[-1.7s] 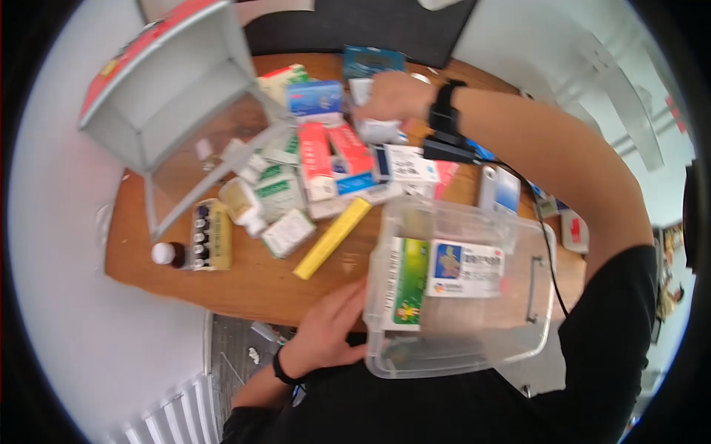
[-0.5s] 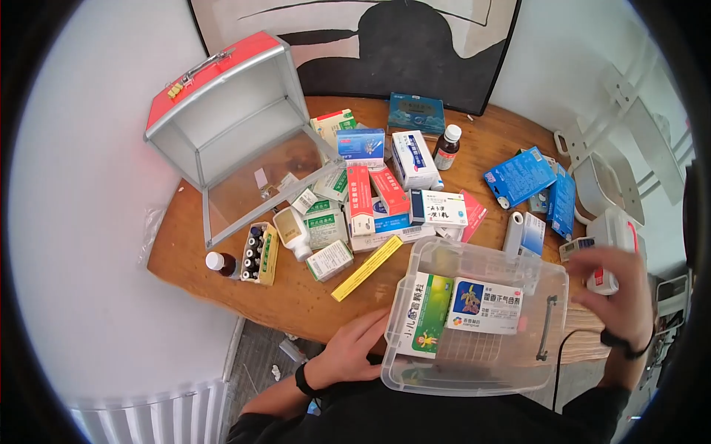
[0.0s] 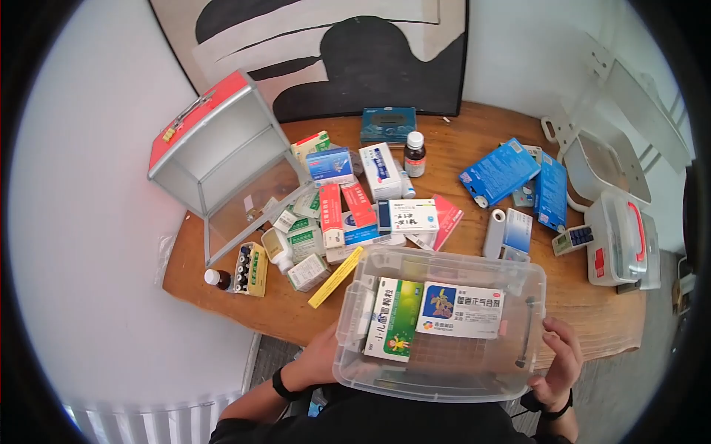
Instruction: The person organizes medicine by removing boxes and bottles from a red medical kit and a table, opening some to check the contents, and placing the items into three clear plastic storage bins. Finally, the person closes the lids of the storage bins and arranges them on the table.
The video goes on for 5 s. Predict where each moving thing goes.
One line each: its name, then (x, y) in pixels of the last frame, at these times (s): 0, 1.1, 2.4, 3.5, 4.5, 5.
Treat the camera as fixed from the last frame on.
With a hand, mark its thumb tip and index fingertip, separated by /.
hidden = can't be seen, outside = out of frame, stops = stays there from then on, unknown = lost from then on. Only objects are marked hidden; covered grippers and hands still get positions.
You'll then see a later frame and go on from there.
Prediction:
small carton of dark blue-capped vials: (572, 240) (572, 240) (579, 247) (438, 350) (460, 359) (467, 360)
left hand: (374, 372)/(372, 322) (308, 153)/(323, 139) (386, 393)/(388, 367) (375, 380)/(384, 364) (379, 381)/(387, 363) (375, 384)/(381, 368)
right hand: (522, 385)/(544, 339) (510, 415)/(530, 353) (587, 267)/(598, 235) (464, 355)/(459, 345) (496, 366)/(490, 359) (500, 387)/(489, 368)

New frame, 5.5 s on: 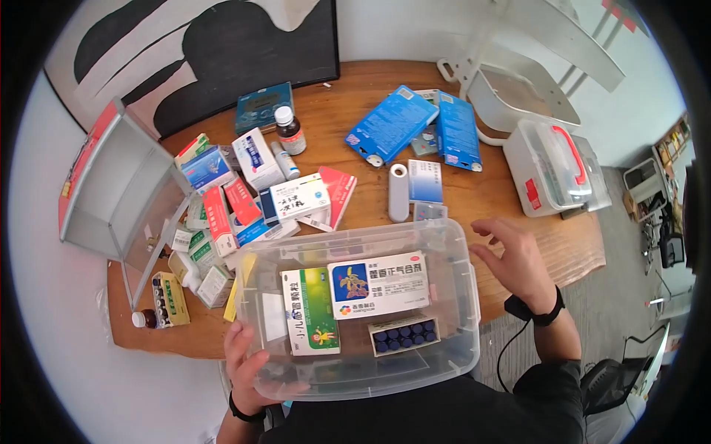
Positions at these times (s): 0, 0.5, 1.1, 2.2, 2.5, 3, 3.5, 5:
grey Hello Kitty pill case: (430, 220) (428, 218) (507, 227) (313, 308) (312, 311) (318, 309) hidden (305, 275)
green Hello Kitty pill case: (424, 140) (424, 140) (424, 140) (424, 140) (424, 140) (424, 140) (424, 140) (404, 230)
left hand: (311, 385)/(264, 350) (298, 389)/(255, 356) (279, 422)/(234, 361) (298, 289)/(320, 276) (304, 293)/(307, 287) (299, 306)/(291, 304) (298, 309)/(293, 310) (255, 391)/(232, 374)
right hand: (477, 250)/(476, 226) (445, 249)/(435, 221) (492, 274)/(504, 195) (481, 306)/(489, 266) (478, 302)/(484, 268) (473, 303)/(476, 269) (472, 241)/(470, 222) (429, 260)/(407, 193)

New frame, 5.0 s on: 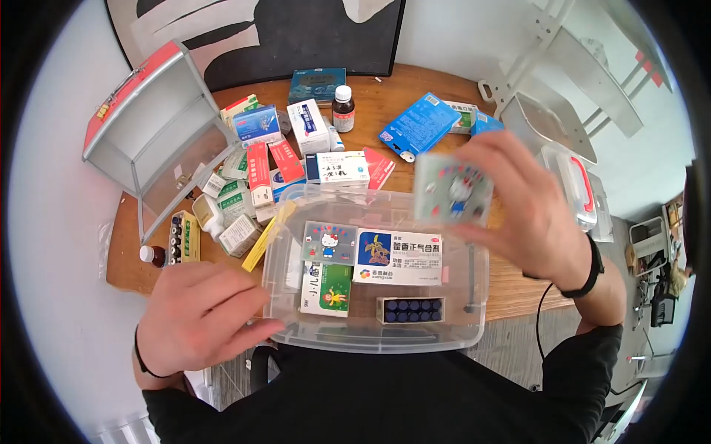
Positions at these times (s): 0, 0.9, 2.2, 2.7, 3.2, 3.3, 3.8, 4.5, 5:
green Hello Kitty pill case: (453, 191) (315, 288) (335, 275) stops
flat blue fever patch box: (485, 124) (485, 124) (496, 156) (490, 172) stops
green and white medicine box with cartoon tiger: (460, 117) (460, 117) (460, 117) (466, 118) (455, 110) (463, 104) (468, 143) (404, 254) (445, 250)
left hand: (275, 330)/(261, 303) (286, 362)/(266, 348) (289, 344)/(263, 310) (306, 336)/(284, 299) (307, 335)/(288, 298) (307, 336)/(288, 300) (305, 330)/(289, 295) (307, 333)/(290, 295) (297, 346)/(279, 337)
right hand: (464, 226)/(462, 160) (326, 309)/(324, 264) (480, 185)/(509, 172) (473, 137)/(479, 113) (474, 131)/(457, 90) (481, 124)/(463, 85) (477, 191)/(469, 97) (411, 291)/(423, 260) (488, 324)/(501, 294)

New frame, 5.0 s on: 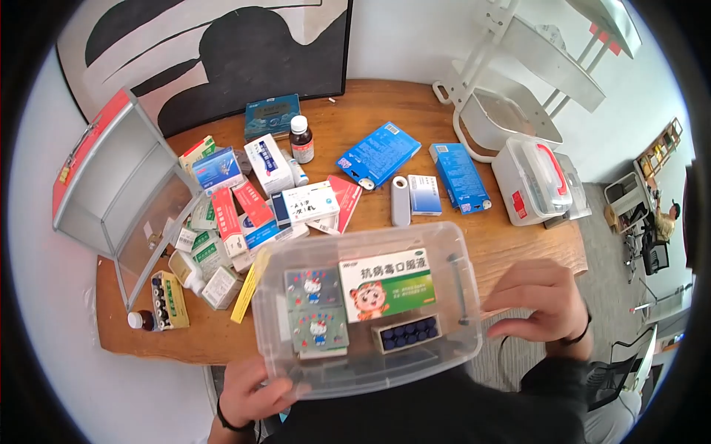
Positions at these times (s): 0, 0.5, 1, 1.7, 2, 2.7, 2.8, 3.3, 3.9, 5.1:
clear plastic storage bin: (368, 311) (393, 297) (424, 289) (417, 292) (411, 297) (407, 297) (408, 296) (414, 293) (429, 280) (432, 281)
white and navy medicine box with handwriting: (304, 203) (304, 203) (304, 203) (311, 202) (313, 180) (377, 265) (368, 273) (366, 286) stops
left hand: (303, 387)/(284, 384) (327, 376)/(330, 364) (260, 318)/(237, 293) (296, 228)/(294, 202) (299, 206)/(294, 169) (369, 313)/(384, 299) (369, 327)/(375, 316) (312, 224)/(305, 208) (115, 319)/(106, 318) (203, 237)/(196, 205)
right hand: (484, 338)/(492, 306) (456, 356)/(468, 279) (462, 331)/(491, 276) (457, 333)/(497, 284) (455, 332)/(498, 282) (450, 332)/(489, 281) (452, 333)/(491, 282) (457, 333)/(485, 285) (455, 338)/(474, 278) (465, 349)/(504, 306)

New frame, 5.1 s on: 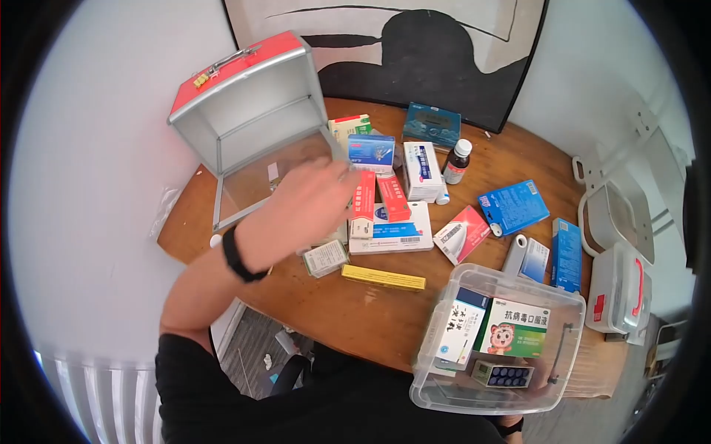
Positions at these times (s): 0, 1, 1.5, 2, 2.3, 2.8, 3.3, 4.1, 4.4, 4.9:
clear plastic storage bin: (499, 340) (473, 347) (486, 339) (481, 338) (479, 336) (483, 344) (483, 348) (474, 343) (465, 340) (472, 342)
white Japanese medicine box with blue label: (422, 170) (422, 170) (422, 170) (422, 170) (422, 170) (422, 170) (422, 170) (422, 170) (427, 170) (562, 342)
left hand: (339, 207)/(348, 176) (453, 197)/(460, 194) (494, 380)/(508, 370) (480, 382)/(486, 377) (481, 385)/(495, 378) (399, 392)/(411, 352) (412, 384)/(423, 349) (430, 213)/(430, 166) (419, 176)/(431, 134) (546, 362)/(553, 305)
right hand: (487, 413)/(540, 392) (491, 393)/(549, 367) (484, 395)/(545, 355) (479, 389)/(543, 358) (486, 389)/(544, 359) (489, 393)/(545, 368) (486, 394)/(543, 374) (477, 394)/(527, 369) (474, 390)/(515, 364) (480, 386)/(515, 359)

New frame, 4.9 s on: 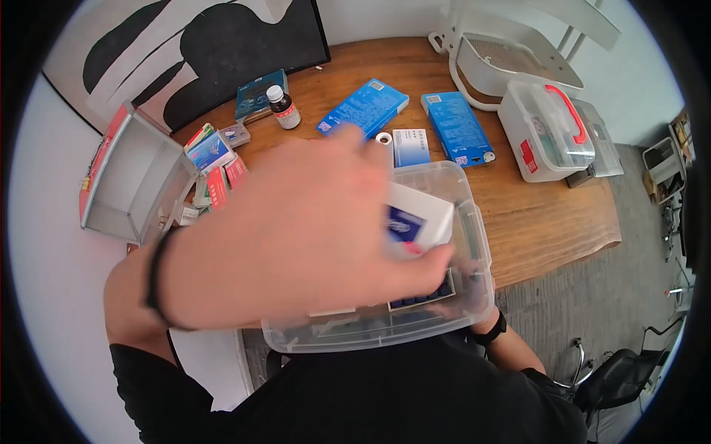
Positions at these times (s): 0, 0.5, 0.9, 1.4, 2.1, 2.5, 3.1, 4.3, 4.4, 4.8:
white Japanese medicine box with blue label: (414, 221) (423, 211) (427, 206) (414, 211) (382, 239) (357, 260) (307, 260) (283, 240) (274, 236) (274, 236)
left hand: (400, 256)/(358, 185) (400, 260)/(381, 211) (400, 251)/(383, 205) (368, 252)/(368, 202) (368, 238)/(402, 214) (329, 288)/(361, 208) (304, 302)/(303, 229) (320, 301)/(325, 289) (318, 315)/(328, 294) (291, 361)/(261, 295)
right hand: (422, 303)/(443, 259) (421, 302)/(447, 255) (422, 302)/(448, 256) (422, 303)/(447, 255) (427, 304)/(453, 262) (422, 305)/(451, 260) (424, 306)/(452, 258) (423, 308)/(449, 264) (448, 296)/(440, 262) (438, 320)/(459, 264)

